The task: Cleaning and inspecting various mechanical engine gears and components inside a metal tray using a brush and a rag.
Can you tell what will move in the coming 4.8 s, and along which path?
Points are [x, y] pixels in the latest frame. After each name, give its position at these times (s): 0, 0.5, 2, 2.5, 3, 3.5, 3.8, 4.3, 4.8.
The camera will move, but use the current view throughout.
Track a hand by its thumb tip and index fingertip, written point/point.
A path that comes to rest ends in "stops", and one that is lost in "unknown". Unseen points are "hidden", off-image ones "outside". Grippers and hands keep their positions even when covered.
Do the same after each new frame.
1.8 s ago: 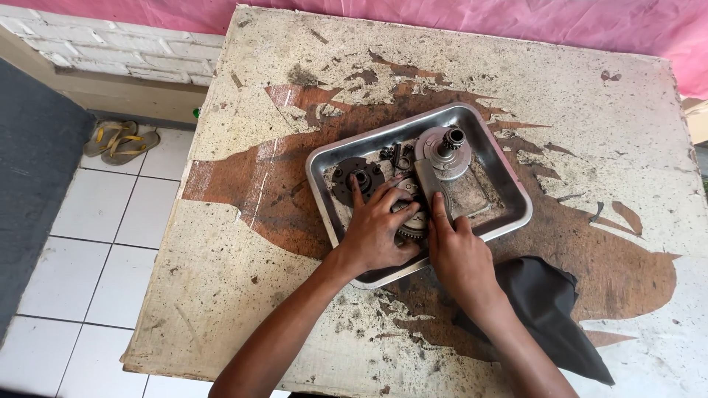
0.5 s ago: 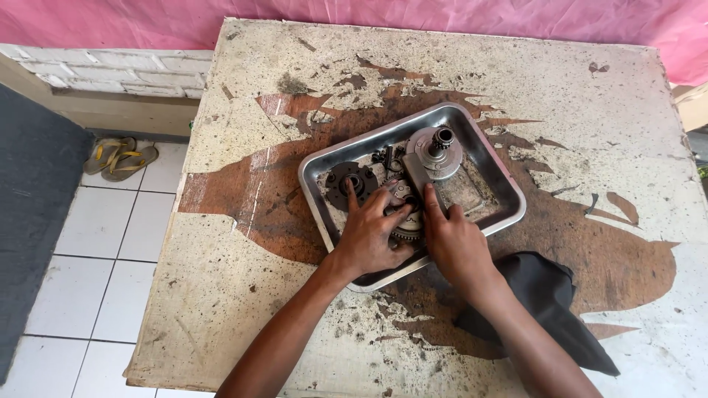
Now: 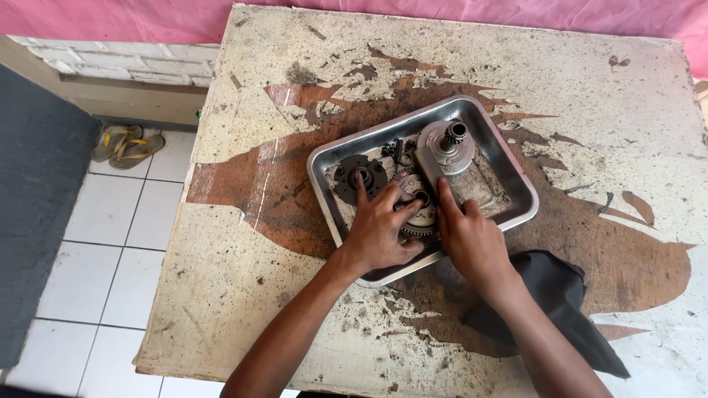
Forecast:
wooden-handled wire brush: [441, 186] [447, 175] [442, 210] [453, 178] [453, 227] [447, 224] [438, 191] [437, 192] [438, 173]
right hand: [441, 212]/[443, 181] [447, 195]/[446, 169] [439, 237]/[441, 209] [450, 200]/[451, 172] [452, 256]/[459, 221] [445, 257]/[451, 221] [434, 213]/[439, 183] [434, 216]/[439, 186] [435, 191]/[437, 164]

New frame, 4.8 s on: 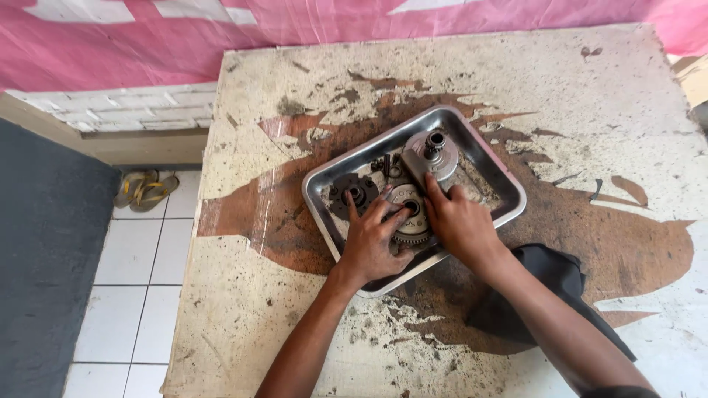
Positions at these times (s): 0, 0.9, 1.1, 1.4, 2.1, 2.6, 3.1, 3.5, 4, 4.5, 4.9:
wooden-handled wire brush: [427, 184] [428, 202] [441, 232] [428, 207] [442, 235] [471, 196] [441, 211] [449, 224] [449, 226] [449, 233] [432, 195]
left hand: [401, 249]/[410, 213] [409, 248]/[409, 214] [419, 249]/[408, 210] [414, 249]/[409, 215] [414, 243]/[413, 214] [417, 248]/[413, 216] [415, 249]/[415, 218] [414, 251]/[415, 220] stops
right hand: [426, 200]/[426, 175] [425, 223]/[426, 196] [443, 263]/[446, 225] [424, 228]/[427, 199] [442, 269]/[441, 236] [474, 222]/[472, 188] [441, 235]/[439, 203] [458, 249]/[448, 213] [452, 255]/[448, 219] [454, 263]/[450, 227] [431, 212]/[430, 189]

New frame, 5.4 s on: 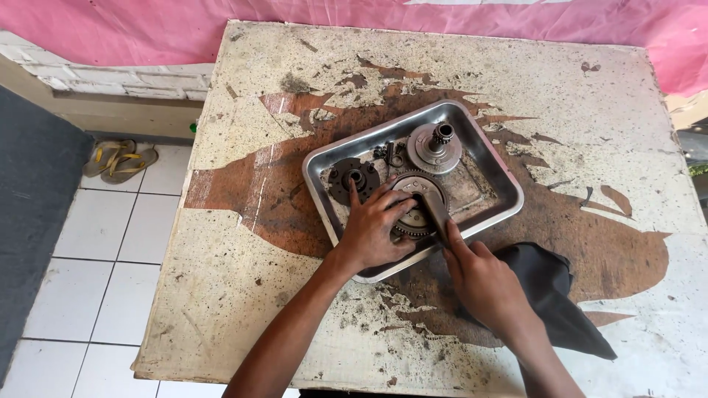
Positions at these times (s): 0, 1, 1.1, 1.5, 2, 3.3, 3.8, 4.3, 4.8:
wooden-handled wire brush: [445, 224] [432, 233] [436, 215] [438, 217] [440, 202] [447, 183] [444, 212] [445, 204] [440, 200]
right hand: [448, 254]/[449, 220] [426, 263]/[434, 232] [432, 239]/[438, 212] [429, 240]/[435, 213] [436, 226]/[443, 198] [445, 208]/[452, 175] [446, 237]/[445, 203] [442, 225]/[445, 197] [436, 223]/[441, 195]

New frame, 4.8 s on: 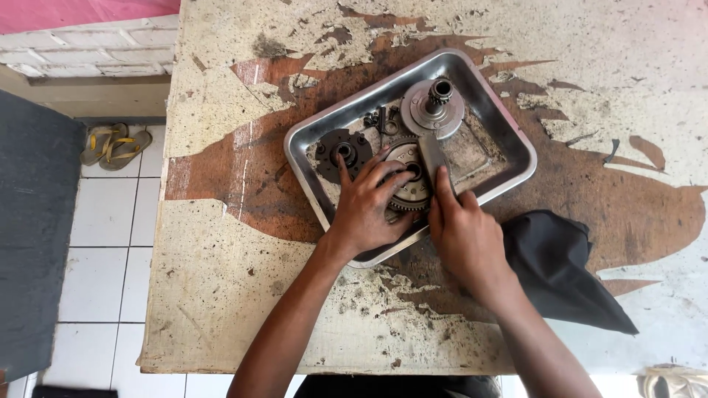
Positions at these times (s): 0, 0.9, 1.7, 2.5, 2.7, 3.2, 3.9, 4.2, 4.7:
wooden-handled wire brush: [440, 176] [449, 156] [448, 165] [436, 205] [443, 163] [443, 162] [438, 205] [440, 172] [427, 175]
right hand: [436, 203]/[442, 169] [445, 179]/[451, 147] [441, 188]/[449, 156] [433, 233]/[443, 198] [443, 187]/[446, 155] [442, 186]/[442, 153] [441, 231]/[438, 194] [437, 197]/[436, 165] [426, 198]/[425, 168]

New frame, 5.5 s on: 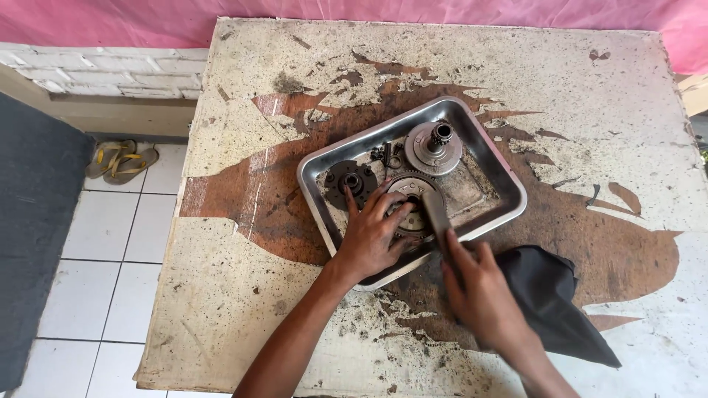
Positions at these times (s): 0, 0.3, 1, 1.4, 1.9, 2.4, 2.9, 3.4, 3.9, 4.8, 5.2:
wooden-handled wire brush: [446, 234] [433, 203] [442, 235] [436, 219] [441, 235] [443, 233] [466, 206] [451, 210] [456, 203] [478, 222] [482, 223]
right hand: [444, 267]/[448, 229] [429, 235]/[434, 199] [442, 269]/[447, 232] [435, 252]/[436, 220] [437, 272]/[442, 240] [442, 266]/[450, 233] [461, 238]/[473, 201] [435, 216]/[445, 186] [420, 195]/[428, 173] [428, 213]/[430, 193] [427, 210]/[431, 192]

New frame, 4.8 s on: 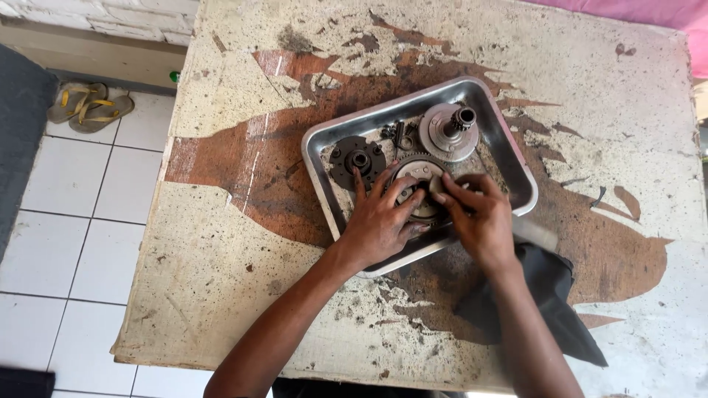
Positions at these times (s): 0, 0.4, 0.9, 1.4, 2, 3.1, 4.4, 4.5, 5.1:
wooden-handled wire brush: [489, 213] [491, 214] [491, 221] [487, 222] [492, 201] [489, 233] [485, 245] [490, 229] [496, 211]
left hand: [424, 225]/[422, 194] [423, 225]/[421, 194] [420, 222]/[420, 195] [420, 223]/[418, 191] [422, 224]/[420, 191] [417, 227]/[411, 176] [416, 228]/[417, 180] stops
right hand: [437, 199]/[441, 178] [435, 195]/[441, 176] [435, 195]/[441, 175] [435, 194]/[450, 164] [437, 183]/[439, 157] [425, 210]/[436, 193] [419, 216]/[432, 201] [432, 197]/[444, 184] [435, 173]/[450, 161]

